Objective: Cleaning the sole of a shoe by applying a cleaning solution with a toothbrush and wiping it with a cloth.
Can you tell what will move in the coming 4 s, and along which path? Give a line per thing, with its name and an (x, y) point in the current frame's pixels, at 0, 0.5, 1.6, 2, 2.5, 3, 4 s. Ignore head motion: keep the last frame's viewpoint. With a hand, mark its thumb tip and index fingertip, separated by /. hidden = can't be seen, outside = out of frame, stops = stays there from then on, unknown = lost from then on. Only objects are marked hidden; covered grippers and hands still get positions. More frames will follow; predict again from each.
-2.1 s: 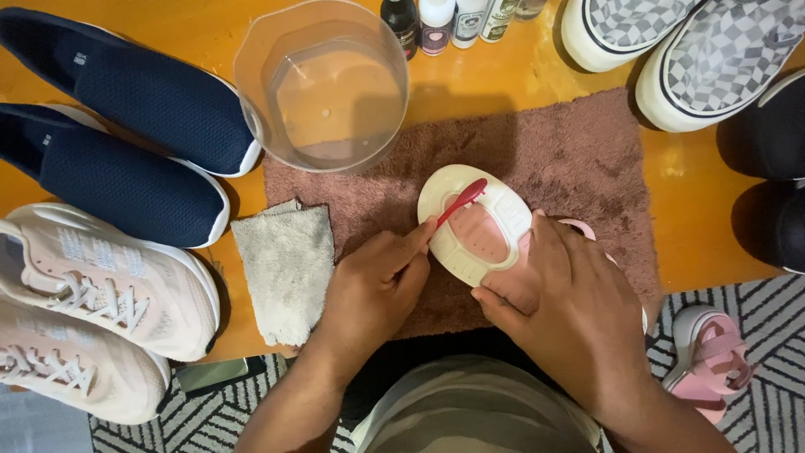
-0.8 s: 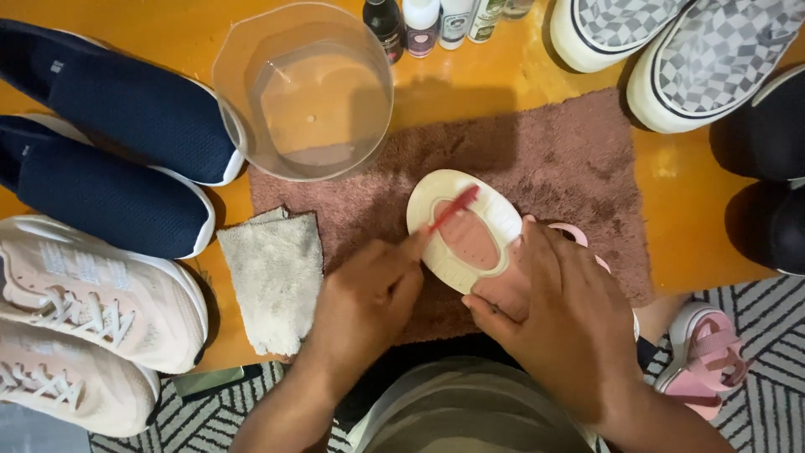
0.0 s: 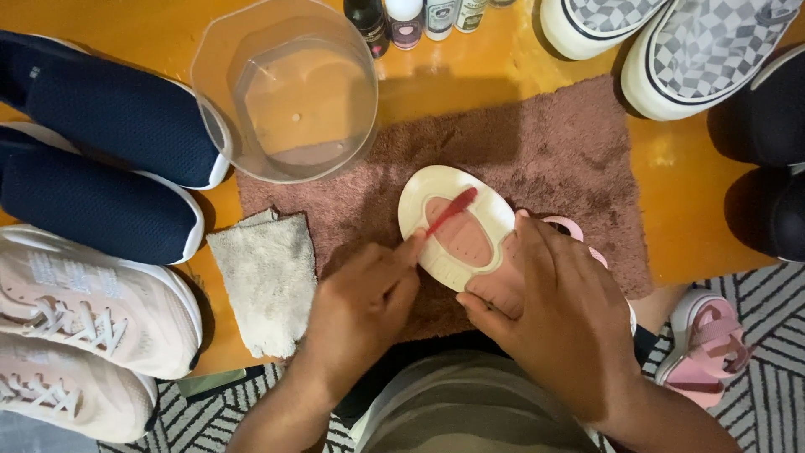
red toothbrush: (423, 238) (391, 223) (393, 231) (387, 226) (384, 223) (393, 226) (429, 247)
left hand: (408, 268)/(424, 235) (388, 258)/(389, 216) (389, 268)/(390, 227) (380, 258)/(384, 219) (380, 259)/(381, 216) (394, 250)/(383, 289) (410, 280)/(430, 243)

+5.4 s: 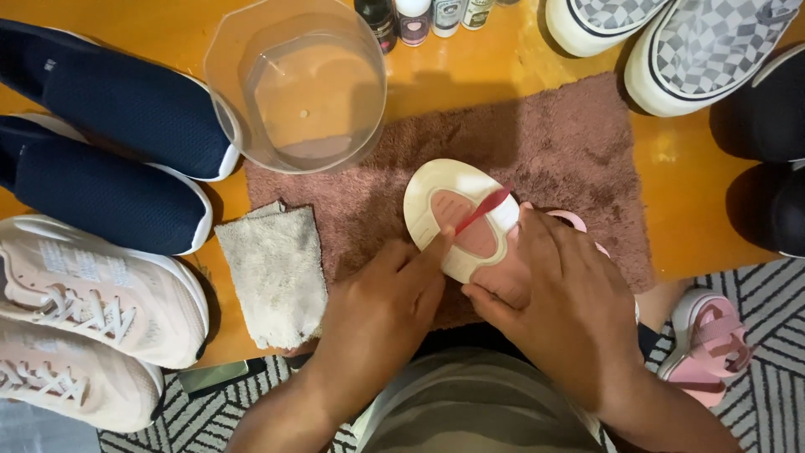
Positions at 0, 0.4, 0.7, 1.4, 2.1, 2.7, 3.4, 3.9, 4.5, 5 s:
red toothbrush: (452, 234) (457, 230) (443, 257) (469, 243) (387, 214) (378, 224) stops
left hand: (430, 271)/(448, 233) (436, 270)/(455, 227) (424, 293)/(441, 254) (456, 285)/(466, 240) (379, 249)/(386, 212) (370, 260)/(377, 221) (367, 264)/(372, 223) (371, 263)/(373, 225) stops

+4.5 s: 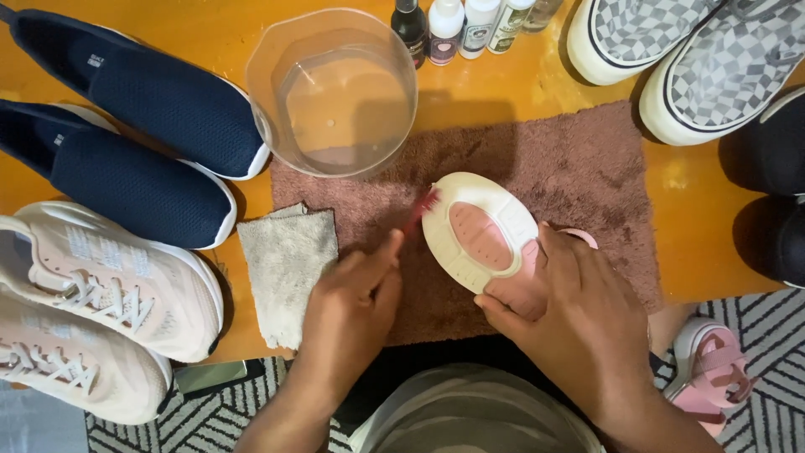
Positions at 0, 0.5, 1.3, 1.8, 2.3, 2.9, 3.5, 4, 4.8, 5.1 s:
red toothbrush: (399, 237) (398, 233) (405, 239) (404, 239) (404, 235) (399, 222) (415, 229) (417, 222) (406, 219) (418, 226)
left hand: (391, 273)/(397, 233) (394, 268)/(397, 230) (399, 270)/(405, 234) (399, 270)/(404, 235) (400, 263)/(404, 229) (394, 254)/(399, 216) (410, 254)/(416, 221) (411, 254)/(416, 214) (401, 250)/(404, 211) (418, 253)/(427, 255)

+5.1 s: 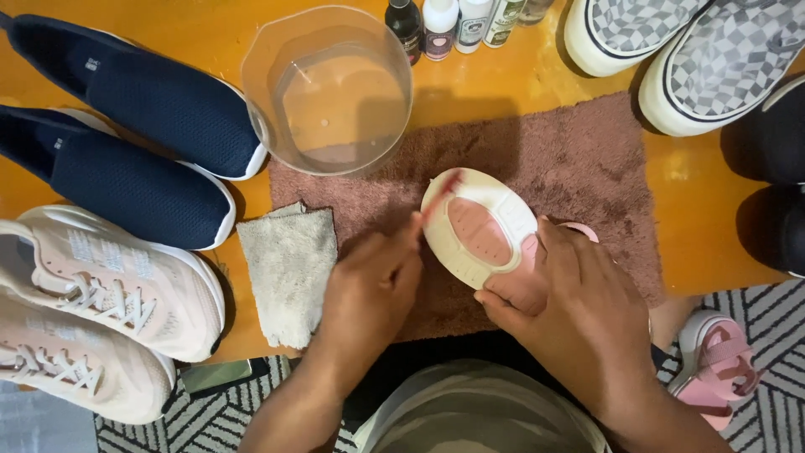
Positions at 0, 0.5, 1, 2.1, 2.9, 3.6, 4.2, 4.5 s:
red toothbrush: (416, 223) (418, 220) (433, 233) (438, 238) (427, 228) (440, 231) (423, 229) (421, 223)
left hand: (417, 249)/(426, 251) (411, 248)/(416, 214) (423, 263)/(439, 227) (427, 267)/(439, 232) (418, 255)/(428, 219) (426, 262)/(442, 225) (415, 248)/(432, 233) (410, 249)/(421, 214)

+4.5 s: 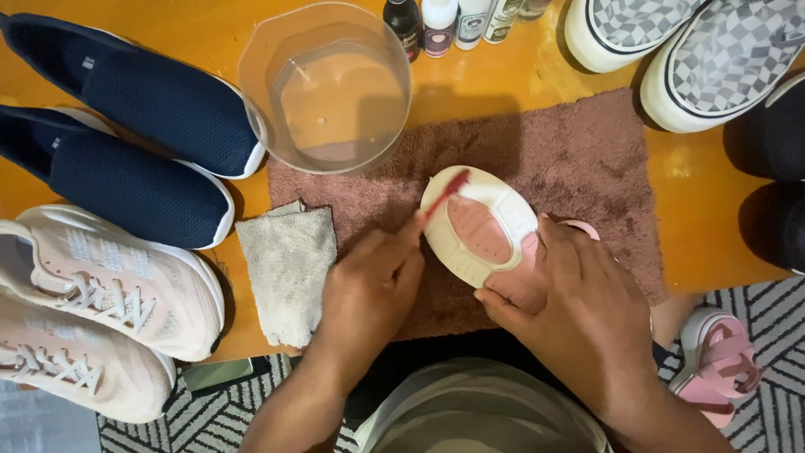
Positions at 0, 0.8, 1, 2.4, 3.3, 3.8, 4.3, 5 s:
red toothbrush: (420, 221) (425, 227) (443, 229) (374, 259) (381, 262) stops
folded grey cloth: (287, 271) (287, 271) (287, 271) (287, 271) (289, 276) (279, 286) (225, 258) (324, 289)
left hand: (409, 248)/(420, 213) (428, 252)/(433, 245) (428, 263)/(447, 227) (380, 284)/(373, 255) (279, 274)/(225, 253) (253, 271)/(246, 270) (213, 265)/(156, 279) (318, 272)/(296, 265)

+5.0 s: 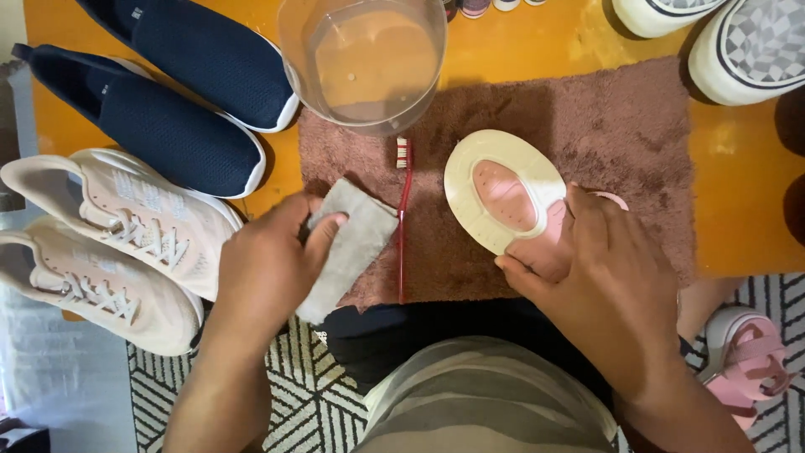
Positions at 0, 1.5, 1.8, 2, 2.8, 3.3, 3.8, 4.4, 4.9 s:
folded grey cloth: (345, 245) (468, 136) (471, 136) (473, 138) (491, 147) (517, 116) (505, 171) (520, 174) (453, 114)
left hand: (340, 222)/(319, 216) (477, 163)/(465, 115) (471, 173)/(479, 123) (469, 174)/(486, 127) (517, 201)/(535, 159) (480, 160)/(501, 106) (509, 232)/(536, 199) (524, 232)/(562, 191) (442, 155)/(452, 88)
right hand: (509, 268)/(577, 192) (512, 264)/(574, 193) (508, 260)/(573, 191) (505, 259)/(572, 189) (508, 258)/(576, 190) (505, 259)/(570, 194) (508, 255)/(575, 218) (512, 258)/(579, 228) (513, 267)/(584, 187)

